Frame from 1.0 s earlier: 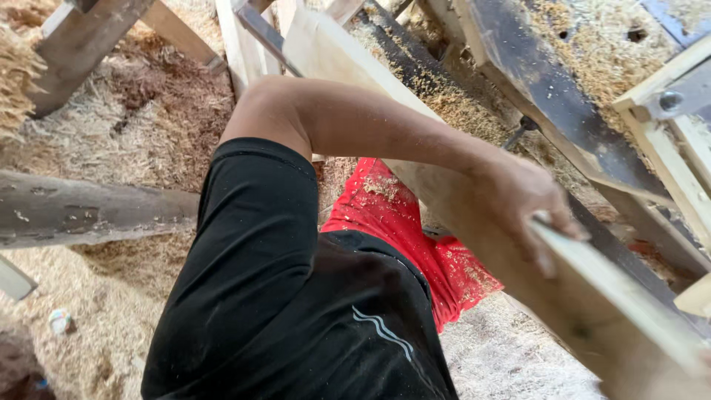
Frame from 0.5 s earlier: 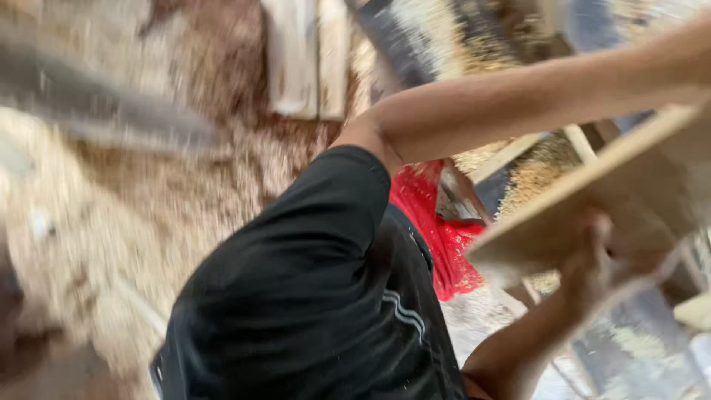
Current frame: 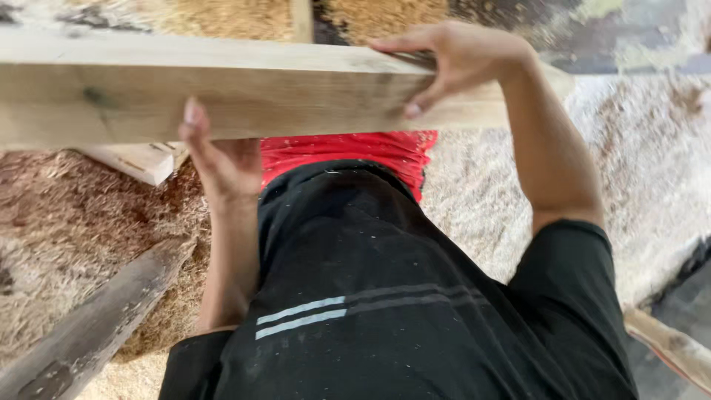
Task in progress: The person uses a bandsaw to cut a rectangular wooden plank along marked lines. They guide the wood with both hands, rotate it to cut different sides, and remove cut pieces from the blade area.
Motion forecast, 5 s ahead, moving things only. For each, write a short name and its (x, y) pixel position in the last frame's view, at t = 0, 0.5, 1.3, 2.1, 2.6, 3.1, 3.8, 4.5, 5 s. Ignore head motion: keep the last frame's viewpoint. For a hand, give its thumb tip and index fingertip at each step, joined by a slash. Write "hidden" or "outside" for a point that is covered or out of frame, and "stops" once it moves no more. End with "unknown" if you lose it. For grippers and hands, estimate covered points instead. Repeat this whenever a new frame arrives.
pale rectangular wooden plank: (267, 94) (359, 74) (403, 61) (376, 12) outside outside outside outside outside
left hand: (186, 102)/(201, 71) (257, 107)/(278, 92) (147, 86)/(159, 40) (163, 39)/(223, 28) (135, 17)/(216, 15) (128, 11)/(215, 12) (172, 21)/(227, 20) (148, 1)/(225, 18) outside/(231, 16)
right hand: (407, 124)/(364, 35) (375, 123)/(378, 25) (385, 105)/(424, 11) (402, 108)/(447, 27) (396, 96)/(447, 21) (395, 84)/(449, 16) (400, 92)/(447, 21) (408, 87)/(457, 19) (410, 74)/(456, 1)

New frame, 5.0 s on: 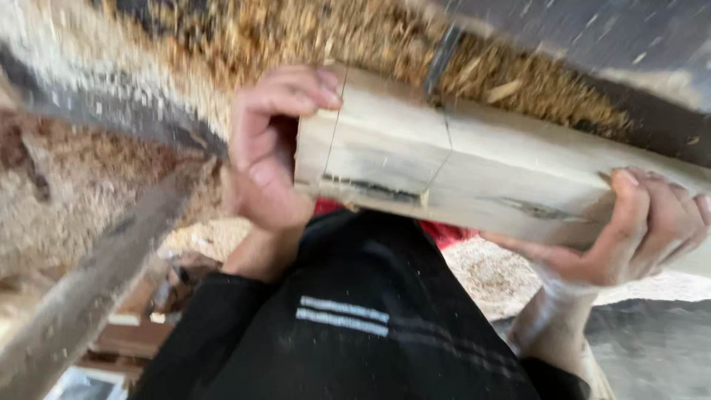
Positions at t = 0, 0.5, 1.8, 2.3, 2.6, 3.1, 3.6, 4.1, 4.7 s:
pale rectangular wooden plank: (522, 180) (533, 197) (536, 199) (543, 187) (536, 186) (537, 194) (550, 187) (536, 209) (547, 192)
left hand: (243, 193)/(310, 134) (242, 223)/(320, 156) (274, 225)/(340, 158) (264, 206)/(339, 145) (286, 206)/(349, 134) (287, 228)/(353, 156) (282, 225)/(354, 152) (309, 206)/(355, 143) (303, 232)/(370, 161)
right hand: (495, 248)/(609, 190) (491, 255)/(600, 207) (505, 256)/(618, 206) (513, 264)/(630, 199) (492, 232)/(617, 172) (459, 248)/(566, 194) (466, 242)/(577, 188) (468, 236)/(574, 186) (470, 249)/(578, 200)

